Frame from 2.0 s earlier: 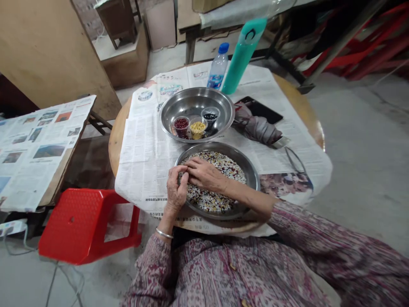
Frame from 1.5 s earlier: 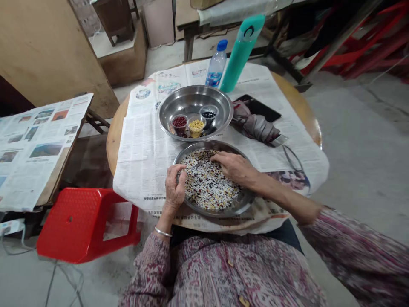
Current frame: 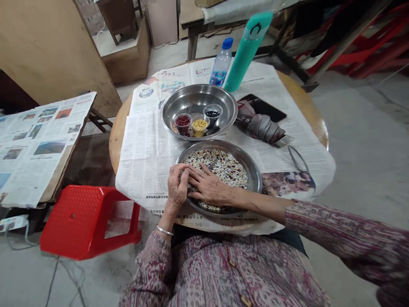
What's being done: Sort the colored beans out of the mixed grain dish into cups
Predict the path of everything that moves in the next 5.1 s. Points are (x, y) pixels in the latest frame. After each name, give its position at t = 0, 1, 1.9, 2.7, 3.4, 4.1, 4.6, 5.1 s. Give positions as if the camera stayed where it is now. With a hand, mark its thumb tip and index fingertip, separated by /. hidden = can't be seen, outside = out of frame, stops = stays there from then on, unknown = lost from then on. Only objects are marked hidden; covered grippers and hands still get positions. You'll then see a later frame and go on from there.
right hand: (187, 194)/(178, 174) (209, 168)/(199, 157) (221, 170)/(216, 165) (197, 167)/(196, 156) (222, 167)/(217, 163) (214, 172)/(209, 174) (215, 110)/(212, 112) (211, 112)/(211, 116)

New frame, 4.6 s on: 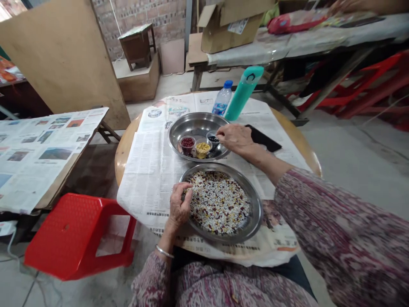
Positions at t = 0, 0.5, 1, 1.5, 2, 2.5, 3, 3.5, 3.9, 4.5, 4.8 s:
left hand: (190, 191)/(192, 188) (190, 190)/(193, 188) (190, 190)/(193, 188) (194, 192)/(196, 186) (211, 183)/(205, 173) (234, 217)/(236, 213) (230, 230)/(234, 221) (217, 193)/(218, 189) (220, 183)/(213, 172) (209, 201)/(213, 202) (209, 200)/(200, 182)
right hand: (219, 136)/(216, 137) (214, 137)/(215, 140) (205, 208)/(206, 213) (216, 196)/(214, 194) (239, 204)/(232, 203) (249, 203)/(240, 200) (247, 204)/(239, 200) (247, 204)/(239, 201) (249, 203)/(240, 196) (253, 203)/(241, 196) (252, 203)/(240, 197)

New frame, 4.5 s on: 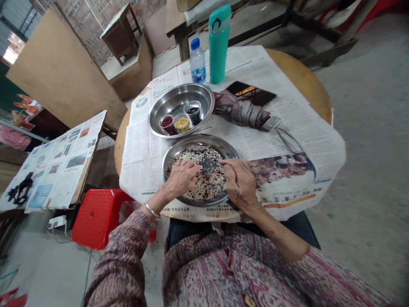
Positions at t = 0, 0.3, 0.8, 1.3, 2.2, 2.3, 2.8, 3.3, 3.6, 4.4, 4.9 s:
left hand: (194, 175)/(198, 175) (194, 174)/(184, 159) (208, 169)/(219, 167) (215, 167)/(220, 161) (204, 158)/(210, 158) (205, 154)/(205, 150) (206, 173)/(212, 171) (201, 190)/(207, 195) (195, 171)/(197, 166) (214, 154)/(220, 153) (196, 161)/(204, 160)

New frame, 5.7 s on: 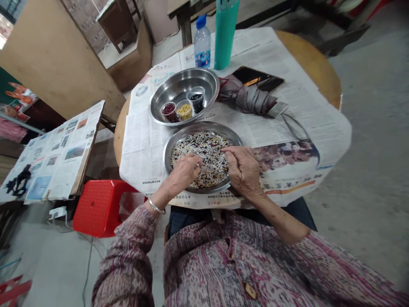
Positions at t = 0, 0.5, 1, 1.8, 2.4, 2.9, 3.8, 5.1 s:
left hand: (196, 167)/(202, 167) (200, 170)/(200, 158) (208, 169)/(214, 171) (204, 168)/(209, 155) (184, 171)/(185, 172) (192, 150)/(199, 150) (197, 175)/(203, 177) (205, 152)/(196, 142)

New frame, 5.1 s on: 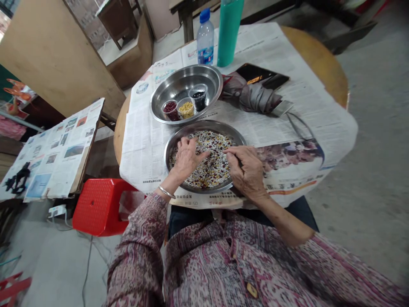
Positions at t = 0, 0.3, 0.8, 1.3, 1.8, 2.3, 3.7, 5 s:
shallow steel dish of mixed grains: (205, 156) (205, 155) (204, 155) (205, 156) (205, 156) (206, 155) (203, 157) (197, 159)
left hand: (207, 151)/(198, 141) (214, 155)/(214, 153) (231, 144)/(225, 138) (204, 168)/(206, 167) (219, 160)/(222, 147) (184, 162)/(189, 160) (209, 163)/(218, 158) (178, 164)/(183, 163)
right hand: (228, 154)/(221, 155) (229, 153)/(222, 154) (241, 152)/(234, 140) (240, 151)/(233, 140) (240, 152)/(231, 141) (238, 151)/(231, 141) (235, 152)/(229, 143) (195, 163)/(190, 161)

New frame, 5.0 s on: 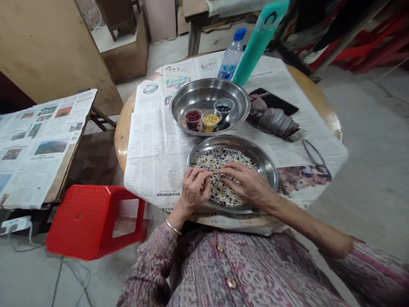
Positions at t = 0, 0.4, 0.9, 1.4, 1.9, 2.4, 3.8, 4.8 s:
left hand: (207, 177)/(213, 177) (207, 175)/(208, 172) (201, 172)/(205, 169) (203, 172)/(205, 168) (203, 172)/(204, 168) (206, 173)/(209, 174) stops
right hand: (224, 177)/(216, 174) (219, 196)/(209, 199) (212, 193)/(206, 191) (221, 168)/(220, 170) (214, 190)/(213, 191) (223, 183)/(214, 182) (220, 171)/(214, 165) (210, 185)/(203, 186)

